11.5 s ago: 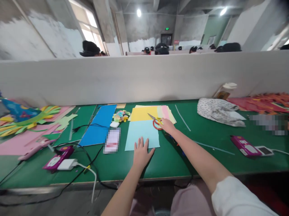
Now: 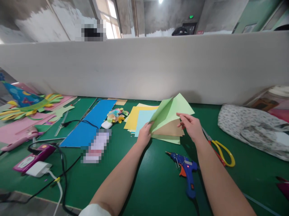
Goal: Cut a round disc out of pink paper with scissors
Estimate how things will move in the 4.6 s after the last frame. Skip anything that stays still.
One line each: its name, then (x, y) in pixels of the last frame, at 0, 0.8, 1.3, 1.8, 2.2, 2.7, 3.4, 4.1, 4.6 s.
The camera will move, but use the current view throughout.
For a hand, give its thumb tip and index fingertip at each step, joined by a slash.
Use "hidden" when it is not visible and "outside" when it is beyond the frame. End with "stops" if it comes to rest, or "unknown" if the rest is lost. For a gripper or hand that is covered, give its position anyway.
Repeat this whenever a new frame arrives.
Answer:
light blue paper sheet: (144, 121) (145, 121) (147, 121) (145, 121) (151, 122) stops
light green paper sheet: (174, 111) (197, 123) (214, 116) (213, 113) (211, 114) (212, 114) (215, 115) (222, 120) (223, 118)
left hand: (146, 132)/(155, 122) (153, 130)/(155, 123) (155, 132)/(158, 126) (154, 127)/(152, 124) (155, 130)/(155, 124) (154, 133)/(155, 119) (154, 134)/(156, 123) (158, 133)/(157, 127) (158, 133)/(158, 127)
right hand: (180, 116)/(176, 115) (213, 114)/(210, 110) (232, 116)/(227, 107) (232, 114)/(226, 105) (232, 114)/(225, 105) unknown

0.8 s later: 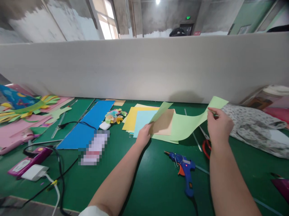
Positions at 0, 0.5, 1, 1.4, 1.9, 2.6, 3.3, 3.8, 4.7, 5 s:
light blue paper sheet: (143, 122) (145, 122) (143, 122) (149, 122) stops
light green paper sheet: (194, 122) (210, 116) (209, 112) (207, 113) (208, 114) (211, 114) (218, 119) (218, 117) (198, 111) (203, 114)
left hand: (152, 130)/(153, 124) (153, 132)/(156, 126) (153, 128)/(151, 125) (153, 130)/(153, 124) (153, 133)/(153, 120) (152, 134)/(154, 123) (156, 133)/(156, 127) stops
right hand: (210, 113)/(207, 109) (228, 115)/(222, 106) (227, 113)/(221, 104) (227, 113)/(220, 104) unknown

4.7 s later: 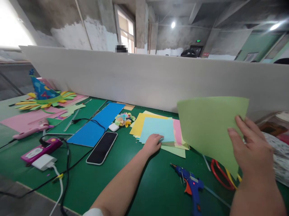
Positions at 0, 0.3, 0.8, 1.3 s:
light green paper sheet: (212, 126) (217, 130) (238, 119) (225, 133)
left hand: (164, 143)/(164, 138) (164, 143)/(164, 138) (163, 140)/(162, 135) (156, 132)/(153, 130)
right hand: (230, 129)/(235, 117) (234, 129)/(245, 114) (239, 130)/(259, 110) (237, 132)/(241, 113)

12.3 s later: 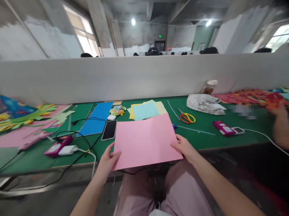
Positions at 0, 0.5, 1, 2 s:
pink paper sheet: (145, 142) (127, 150) stops
left hand: (122, 150)/(116, 143) (141, 139)/(139, 132) (143, 139)/(140, 133) (144, 136)/(142, 132)

